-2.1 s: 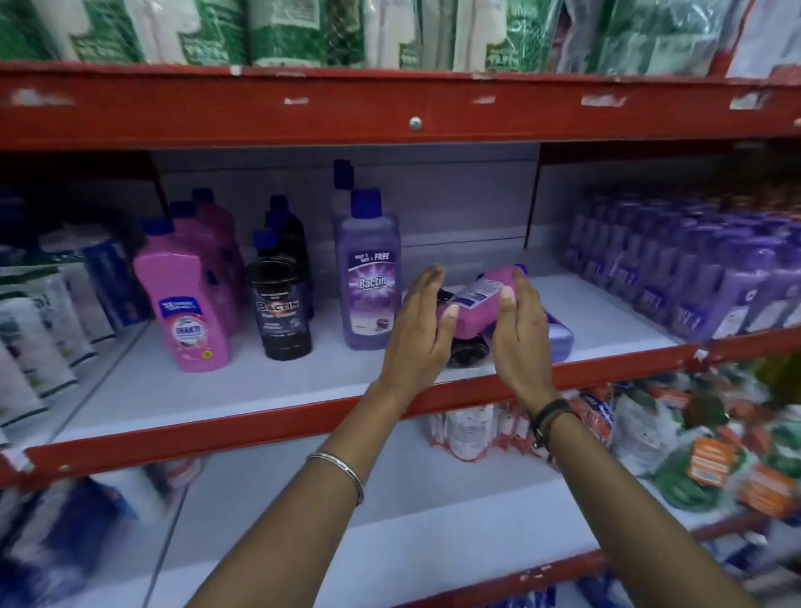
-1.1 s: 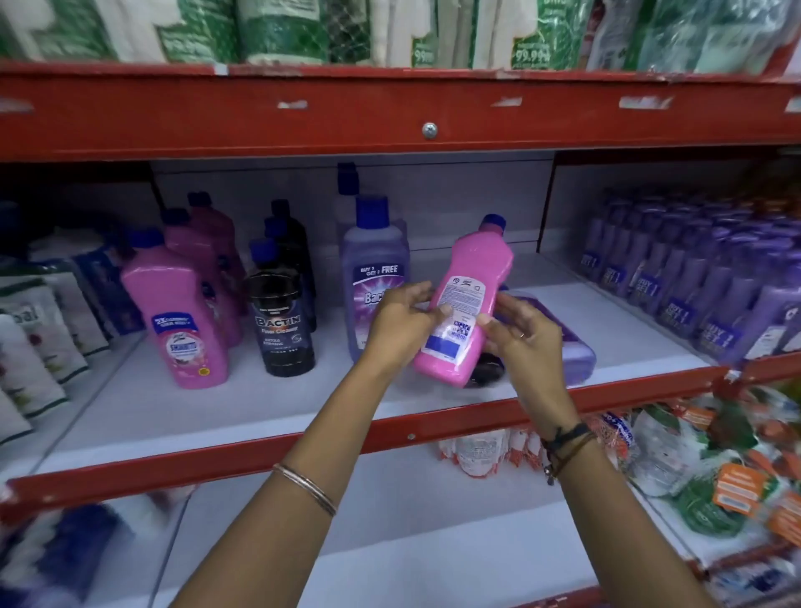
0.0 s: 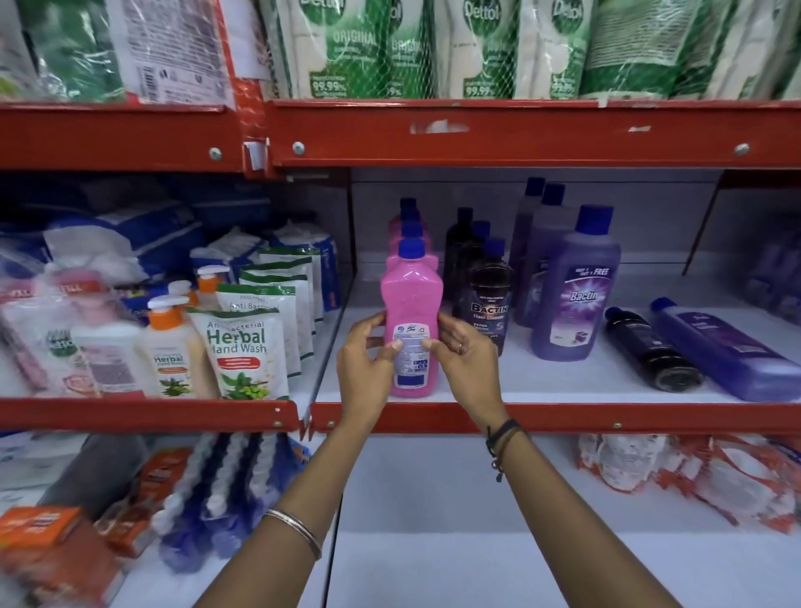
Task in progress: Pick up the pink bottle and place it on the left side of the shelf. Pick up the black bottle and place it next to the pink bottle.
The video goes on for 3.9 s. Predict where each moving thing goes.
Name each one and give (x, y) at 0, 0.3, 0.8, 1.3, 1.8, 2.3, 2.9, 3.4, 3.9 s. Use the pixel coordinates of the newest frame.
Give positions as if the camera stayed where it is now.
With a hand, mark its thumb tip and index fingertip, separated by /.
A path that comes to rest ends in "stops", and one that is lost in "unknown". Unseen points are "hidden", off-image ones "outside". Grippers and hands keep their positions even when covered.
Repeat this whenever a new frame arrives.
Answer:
black bottle with blue cap: (651, 350) (651, 350) (651, 350) (651, 350) (651, 350) (652, 345) (648, 315) (513, 322) (504, 333)
left hand: (399, 338)/(385, 314) (394, 332)/(388, 316) (406, 345)/(387, 316) (406, 353)/(388, 326) (599, 340)/(590, 320) (655, 349)/(634, 344) (634, 357)/(616, 303) (496, 375)/(495, 314) (480, 368)/(483, 335)
right hand: (425, 341)/(433, 313) (439, 338)/(443, 329) (425, 344)/(429, 322) (445, 339)/(444, 321) (639, 334)/(632, 319) (672, 344)/(670, 357) (668, 328)/(670, 309) (527, 341)/(535, 316) (524, 345)/(522, 336)

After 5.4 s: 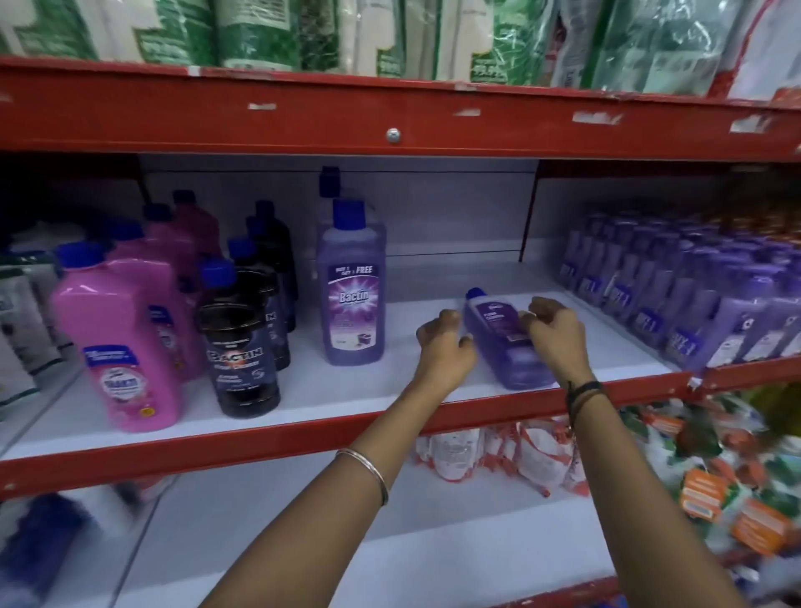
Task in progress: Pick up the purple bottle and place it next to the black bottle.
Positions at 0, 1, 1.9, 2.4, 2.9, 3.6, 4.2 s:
purple bottle with blue cap: (508, 340) (448, 300) (354, 321) (356, 320) (354, 317) (353, 328) (353, 328)
left hand: (463, 338)/(460, 321) (449, 328)/(416, 293) (324, 351)/(313, 319) (370, 366)/(328, 318) (305, 343)/(310, 316) (301, 364)/(307, 327) (160, 359)/(176, 316)
right hand: (520, 315)/(528, 306) (462, 328)/(482, 292) (371, 352)/(393, 334) (362, 343)/(370, 329) (414, 317)/(389, 314) (428, 348)/(396, 341) (253, 349)/(255, 321)

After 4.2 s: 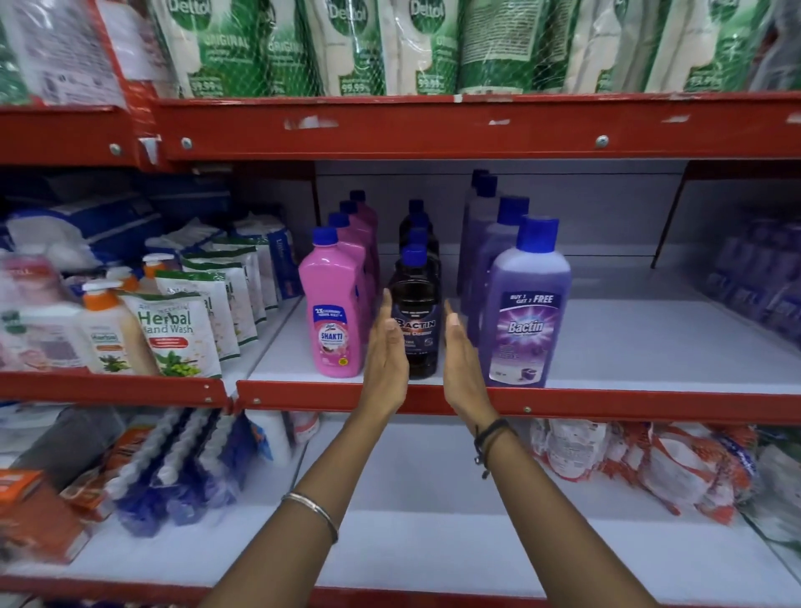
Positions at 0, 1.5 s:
left hand: (398, 314)/(386, 287) (265, 313)/(295, 281)
right hand: (447, 317)/(440, 297) (347, 318)/(339, 303)

